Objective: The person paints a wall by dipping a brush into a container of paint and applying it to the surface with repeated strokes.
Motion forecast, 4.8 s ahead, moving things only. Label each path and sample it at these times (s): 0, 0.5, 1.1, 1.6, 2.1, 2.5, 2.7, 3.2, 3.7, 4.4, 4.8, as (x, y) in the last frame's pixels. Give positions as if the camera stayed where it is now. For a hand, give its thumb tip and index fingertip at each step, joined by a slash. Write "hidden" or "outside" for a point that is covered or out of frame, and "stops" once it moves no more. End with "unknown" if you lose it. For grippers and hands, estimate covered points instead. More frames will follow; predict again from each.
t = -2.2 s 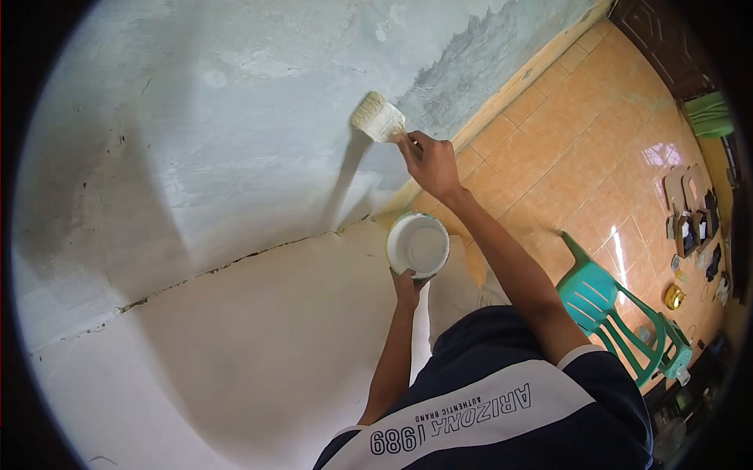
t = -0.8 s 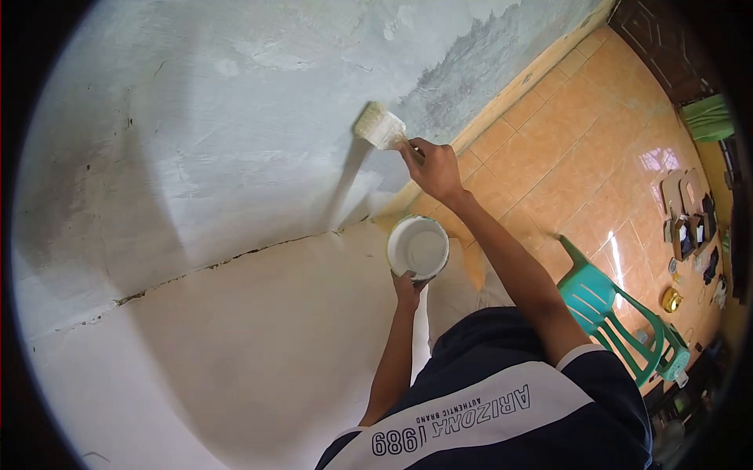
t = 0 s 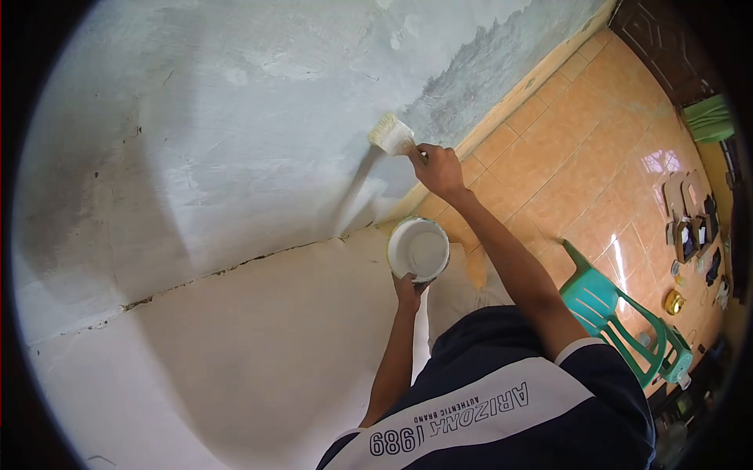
wide paintbrush: (399, 140) (398, 136) (391, 143) (392, 143) (392, 129) (420, 154) (408, 147) (414, 155) (401, 151) (406, 152) (419, 159)
white paint container: (419, 250) (418, 250) (402, 243) (404, 244) (412, 258) (419, 254) (417, 250) (411, 248) (411, 245) (419, 254) (417, 250)
left hand: (417, 275)/(404, 258) (413, 274)/(402, 256) (402, 270)/(388, 253) (403, 271)/(387, 254) (411, 284)/(397, 266) (414, 279)/(404, 263) (414, 274)/(403, 258) (412, 269)/(400, 257) (412, 267)/(401, 253) (418, 274)/(407, 261) (416, 273)/(404, 258)
right hand: (408, 152)/(416, 155) (409, 148)/(419, 161) (397, 155)/(408, 164) (402, 157)/(410, 165) (405, 144)/(412, 148) (425, 161)/(436, 170) (413, 159)/(422, 168) (421, 167)/(429, 172) (412, 170)/(416, 164) (413, 162)/(417, 162) (430, 177)/(431, 166)

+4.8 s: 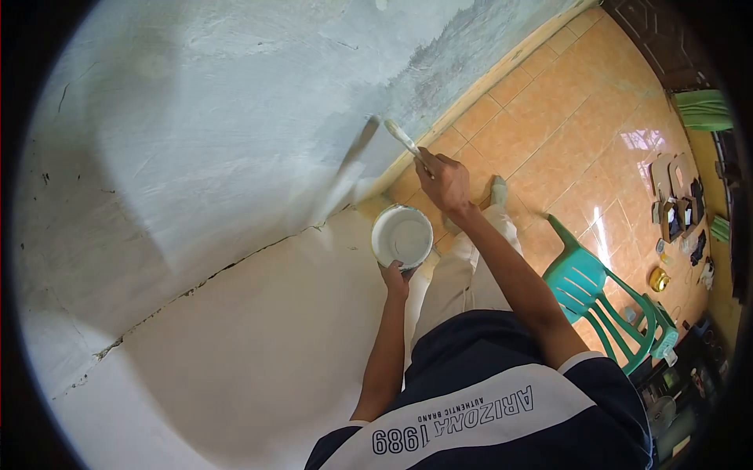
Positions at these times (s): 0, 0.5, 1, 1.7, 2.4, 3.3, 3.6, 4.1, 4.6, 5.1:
wide paintbrush: (406, 141) (387, 131) (388, 132) (400, 139) (403, 140) (399, 135) (376, 118) (413, 135) (399, 120) (399, 119)
right hand: (419, 162)/(420, 150) (400, 147)/(403, 141) (403, 150)/(405, 145) (411, 152)/(416, 151) (414, 153)/(419, 153) (410, 154)/(419, 158) (387, 134)/(399, 142) (415, 143)/(424, 152) (408, 133)/(414, 139) (409, 135)/(416, 145)

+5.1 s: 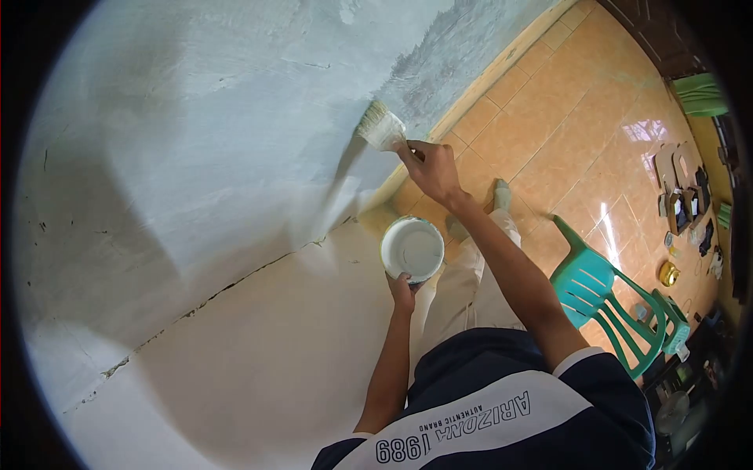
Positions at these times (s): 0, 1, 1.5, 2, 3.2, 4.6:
wide paintbrush: (388, 132) (408, 141) (393, 133) (393, 139) (406, 141) (393, 141)
right hand: (399, 147)/(407, 157) (413, 147)/(424, 158) (403, 143)/(410, 147) (402, 151)/(406, 156) (413, 149)/(420, 158) (401, 152)/(408, 157)

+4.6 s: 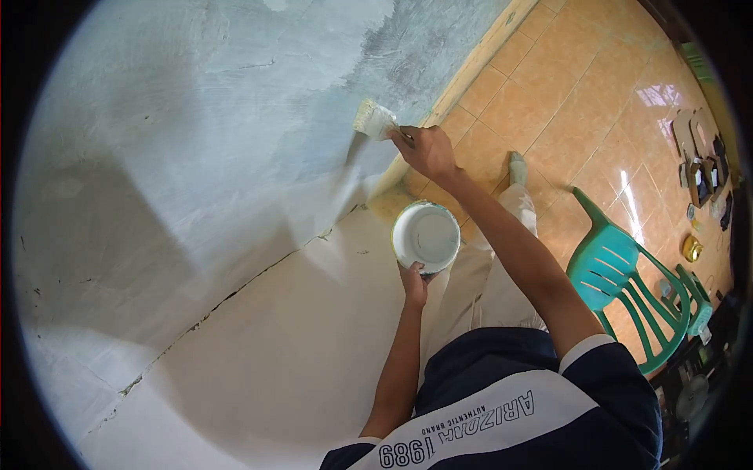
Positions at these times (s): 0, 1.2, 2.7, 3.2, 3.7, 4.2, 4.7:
wide paintbrush: (382, 123) (366, 138) (365, 139) (396, 135) (381, 127) (367, 133) (356, 123)
right hand: (393, 135)/(402, 139) (390, 158)/(384, 144) (389, 159)/(386, 147) (410, 146)/(414, 145) (398, 142)/(398, 134) (381, 154)/(390, 149) (367, 136)/(382, 138)

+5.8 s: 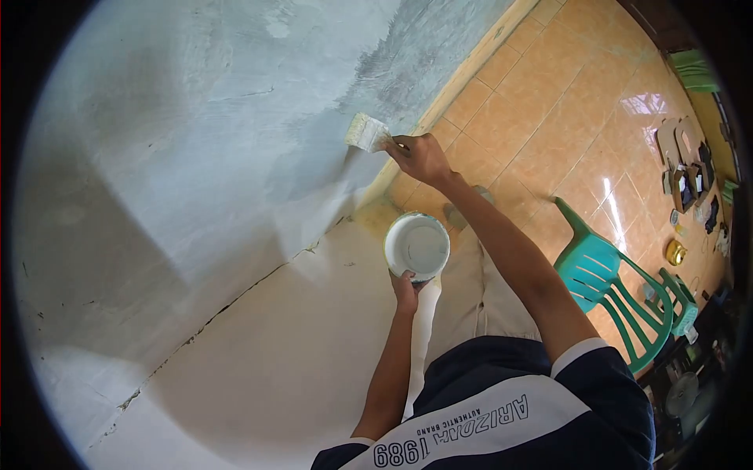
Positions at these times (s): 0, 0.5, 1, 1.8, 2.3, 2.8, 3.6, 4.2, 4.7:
wide paintbrush: (375, 136) (373, 144) (356, 151) (376, 141) (391, 144) (379, 145) (380, 136) (375, 143) (379, 142)
white paint container: (416, 247) (421, 243) (424, 245) (428, 245) (433, 242) (432, 244) (429, 243) (425, 243) (421, 243)
left hand: (414, 272)/(402, 255) (424, 269)/(407, 256) (427, 272)/(410, 258) (428, 272)/(412, 257) (432, 268)/(417, 254) (432, 270)/(416, 256) (428, 268)/(414, 255) (425, 269)/(410, 255) (422, 270)/(406, 256)
right hand: (386, 145)/(394, 149) (390, 157)/(396, 158) (375, 170)/(387, 175) (386, 151)/(396, 155) (402, 153)/(413, 159) (387, 153)/(397, 158) stops

